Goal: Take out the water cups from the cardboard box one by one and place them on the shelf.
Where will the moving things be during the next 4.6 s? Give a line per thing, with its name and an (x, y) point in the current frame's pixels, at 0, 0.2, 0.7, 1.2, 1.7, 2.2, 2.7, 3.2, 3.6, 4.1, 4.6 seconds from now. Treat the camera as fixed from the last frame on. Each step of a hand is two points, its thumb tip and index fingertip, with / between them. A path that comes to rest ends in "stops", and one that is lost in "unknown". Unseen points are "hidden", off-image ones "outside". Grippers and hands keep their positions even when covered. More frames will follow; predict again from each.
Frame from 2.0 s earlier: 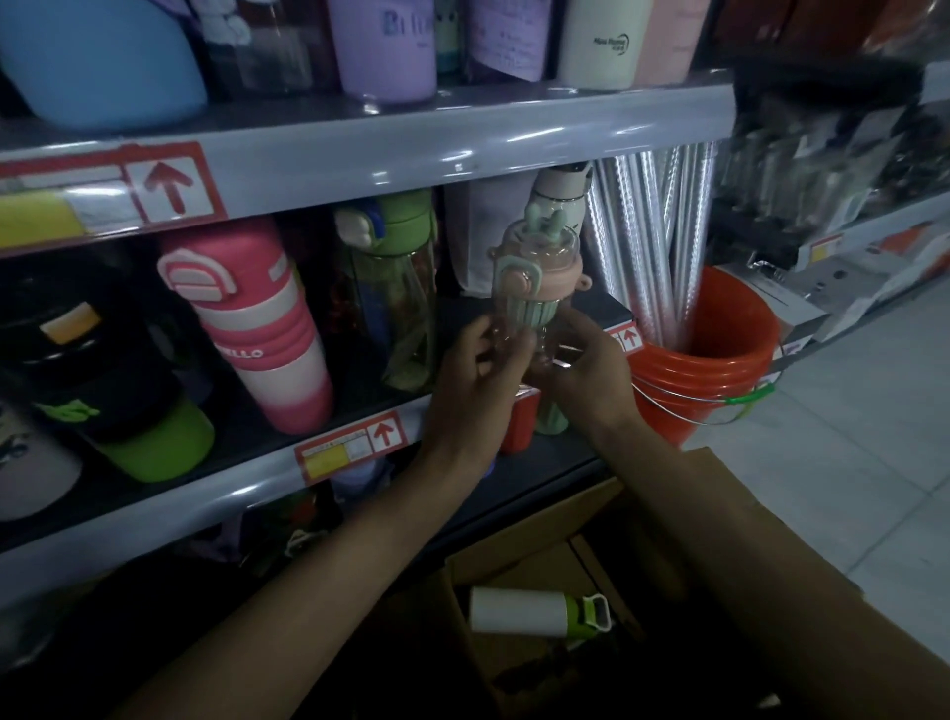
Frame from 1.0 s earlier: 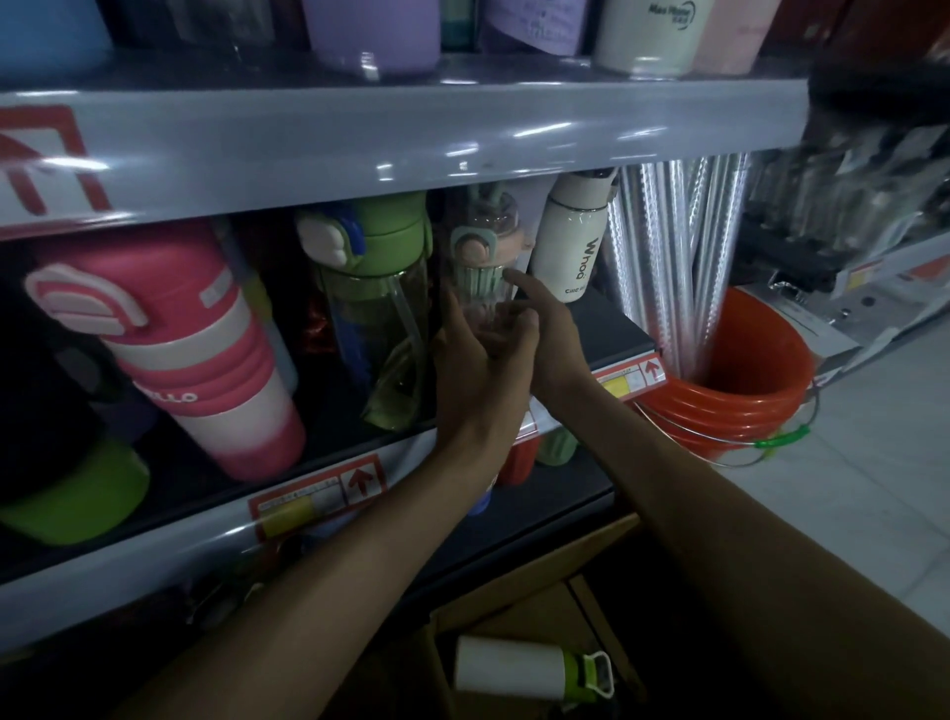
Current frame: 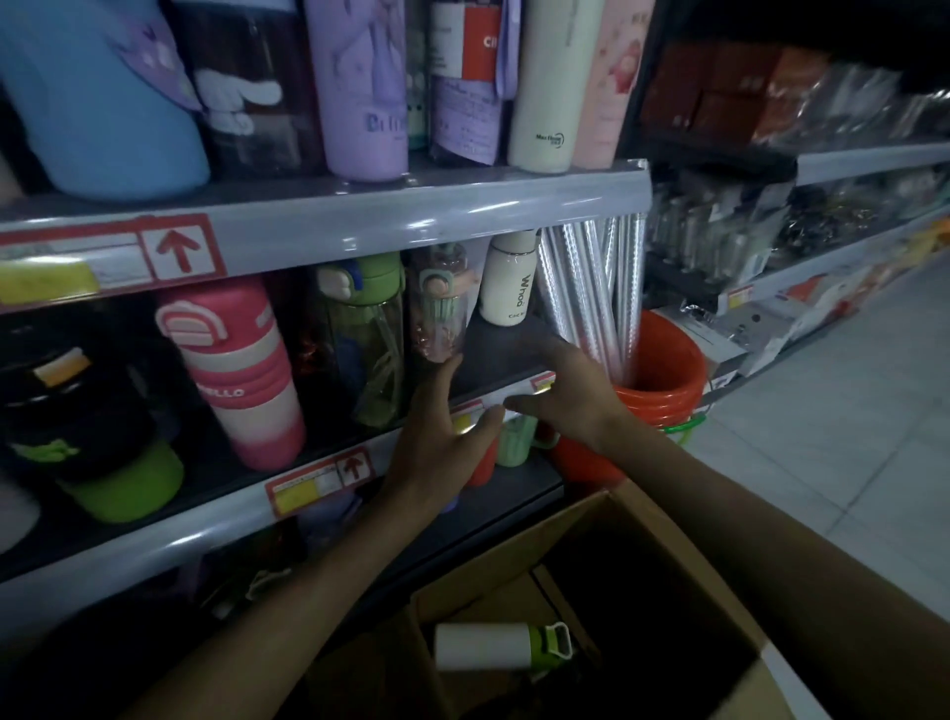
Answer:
white bottle with green lid: (497, 647) (497, 647) (497, 647) (497, 647) (497, 647) (505, 641) (552, 558) (539, 482) (555, 491) (534, 476) (522, 488)
left hand: (502, 406)/(465, 355) (505, 462)/(477, 393) (563, 556)/(558, 472) (519, 668)/(519, 600) (520, 678)/(522, 602) (517, 666)/(511, 620) (574, 589)/(544, 543) (584, 491)/(529, 456) (600, 504)/(542, 451) (552, 462)/(532, 439) (518, 430)/(552, 444)
right hand: (512, 407)/(520, 344) (521, 458)/(528, 394) (608, 594)/(605, 474) (625, 670)/(614, 606) outside/(624, 710) outside/(634, 700) (624, 659)/(617, 595) (548, 580)/(568, 487) (538, 565)/(567, 492) (523, 553)/(560, 468) (531, 566)/(548, 501)

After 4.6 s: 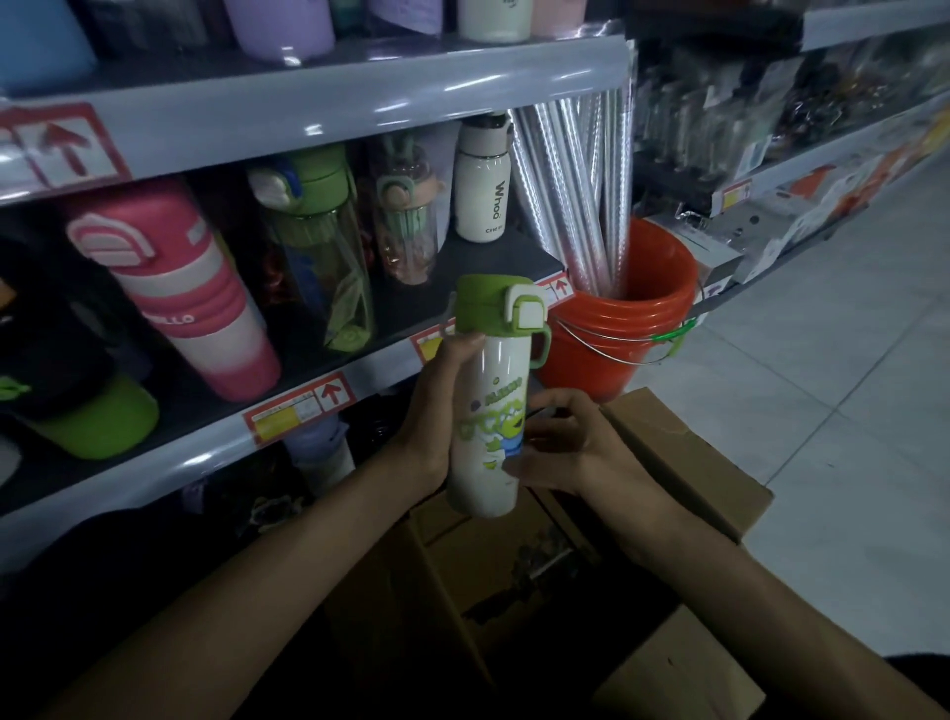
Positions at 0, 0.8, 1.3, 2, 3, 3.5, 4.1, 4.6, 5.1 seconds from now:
white bottle with green lid: (491, 395) (507, 280) (488, 198) (479, 197) (462, 212) (462, 212) (462, 212) hidden hidden
left hand: (486, 337)/(523, 351) (471, 337)/(469, 309) (485, 270)/(485, 237) (485, 267)/(483, 230) (440, 422)/(436, 353) (237, 544)/(262, 400) outside unknown
right hand: (505, 469)/(523, 409) (480, 362)/(514, 294) (473, 269)/(497, 215) (464, 262)/(491, 212) (506, 420)/(513, 304) (330, 515)/(312, 340) outside outside outside

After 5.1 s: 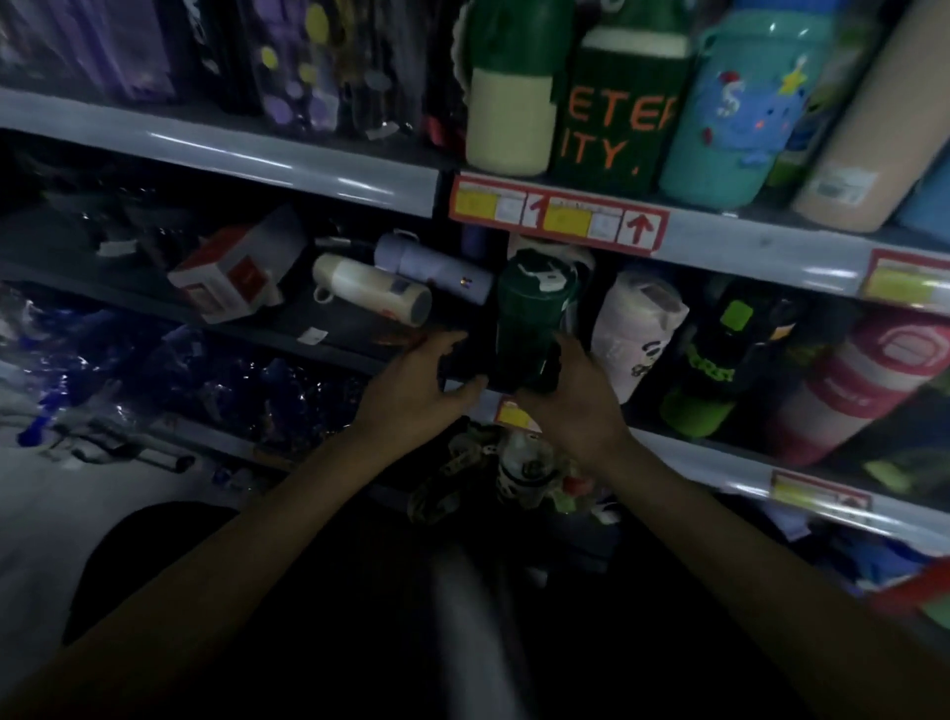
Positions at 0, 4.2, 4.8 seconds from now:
dark green tumbler with strap: (530, 319) (560, 414) (546, 378)
white travel mug with handle: (552, 252) (531, 270) (539, 247)
left hand: (483, 376)/(464, 329) (553, 313)/(514, 298) (502, 339)/(498, 324)
right hand: (518, 392)/(541, 344) (534, 461)/(565, 410) (503, 421)/(554, 365)

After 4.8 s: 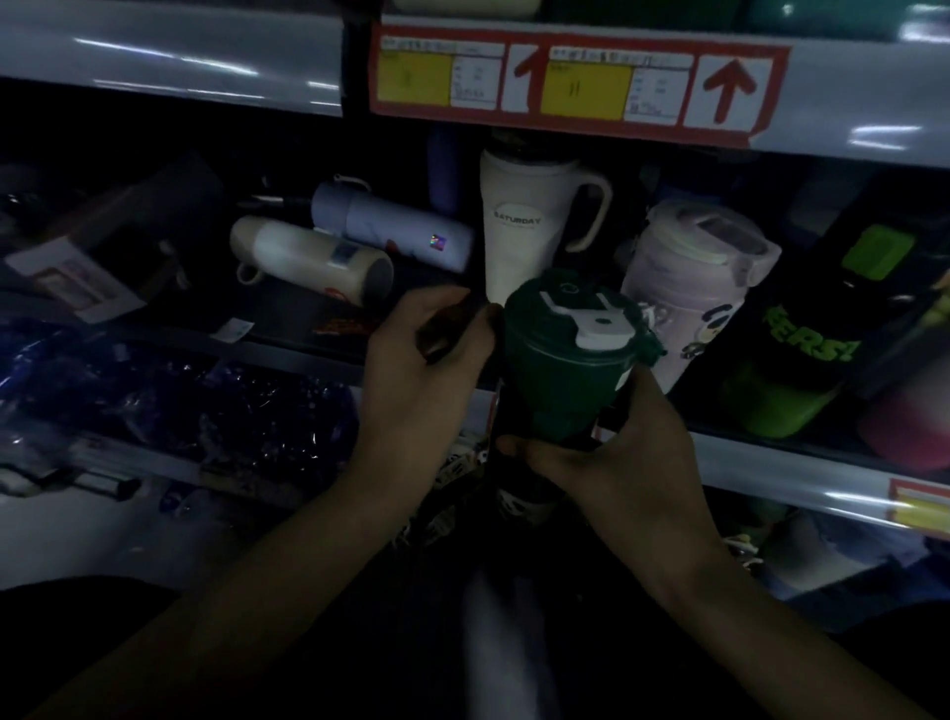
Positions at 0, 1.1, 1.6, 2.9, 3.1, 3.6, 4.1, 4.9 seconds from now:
dark green tumbler with strap: (561, 379) (516, 270) (504, 286) (502, 276) stops
pale pink panda tumbler: (687, 294) (687, 294) (687, 294) (687, 294) (687, 294) (687, 294) (684, 300) (738, 335)
left hand: (488, 321)/(481, 296) (496, 273)/(491, 255) (473, 299)/(471, 292) (484, 298)/(470, 288) (495, 327)/(475, 309) (658, 335)/(626, 298) (658, 330)/(637, 304) (669, 347)/(665, 337)
right hand: (498, 451)/(571, 355) (473, 314)/(552, 258) (526, 364)/(533, 317) (512, 359)/(520, 325) (554, 389)/(554, 353) (678, 355)/(719, 325) (671, 366)/(697, 332) (696, 393)/(785, 323)

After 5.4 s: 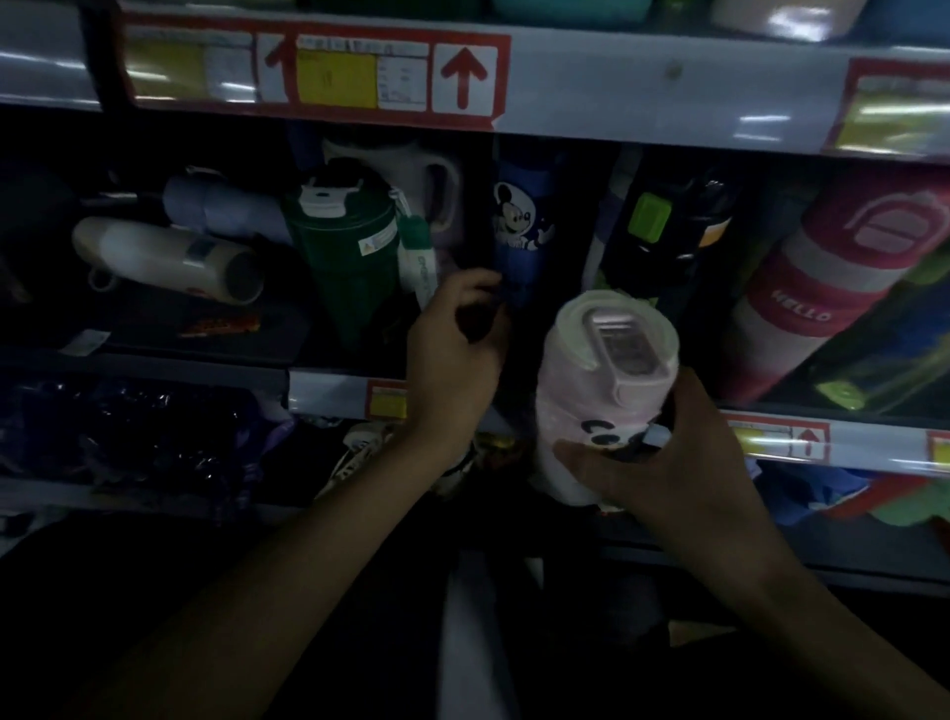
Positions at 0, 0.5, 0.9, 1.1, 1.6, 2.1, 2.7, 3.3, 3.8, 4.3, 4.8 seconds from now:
pale pink panda tumbler: (598, 398) (609, 430) (605, 427) (607, 428) (606, 427) (598, 426) (553, 366) (503, 277) (493, 278) stops
blue Mickey Mouse bottle: (522, 220) (523, 210) (526, 208) (522, 207) (505, 208) (504, 206) (512, 180) stops
left hand: (508, 309)/(500, 282) (539, 271)/(491, 224) (543, 260)/(489, 224) (534, 261)/(481, 224) (519, 254)/(461, 222) (531, 247)/(468, 222) (478, 292)/(493, 292) (443, 321)/(452, 296) (454, 333)/(453, 303) (471, 328)/(468, 297) (464, 321)/(454, 288)
right hand: (559, 453)/(606, 367) (576, 495)/(620, 405) (570, 493)/(617, 409) (569, 494)/(610, 409) (566, 491)/(608, 407) (560, 492)/(602, 414) (503, 421)/(562, 331) (465, 313)/(525, 259) (463, 329)/(524, 268) (471, 332)/(511, 303) (469, 325)/(511, 292)

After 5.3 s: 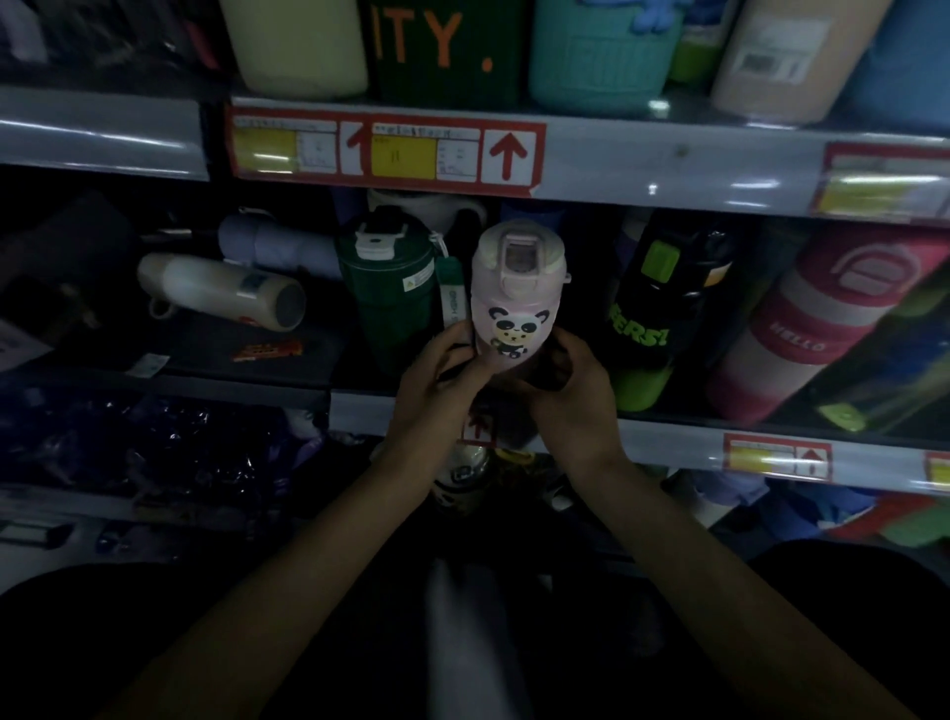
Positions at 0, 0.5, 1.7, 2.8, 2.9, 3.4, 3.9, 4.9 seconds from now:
black and lime green bottle: (658, 312) (658, 312) (674, 310) (790, 411) (786, 425) (767, 445) (776, 450) (777, 452)
white bottle with purple band: (628, 242) (628, 242) (628, 242) (628, 242) (628, 242) (643, 264) (641, 261) (606, 253)
left hand: (497, 351)/(486, 318) (582, 383)/(551, 325) (652, 359)/(643, 318) (631, 390)/(649, 372) (639, 382)/(649, 363) (666, 331)/(626, 298) (664, 320)/(622, 289) (624, 302)/(571, 277)
right hand: (495, 369)/(535, 325) (582, 389)/(622, 375) (631, 351)/(678, 313) (733, 453)/(772, 407) (729, 465)/(770, 420) (708, 496)/(752, 444) (724, 496)/(761, 450) (723, 502)/(761, 455)

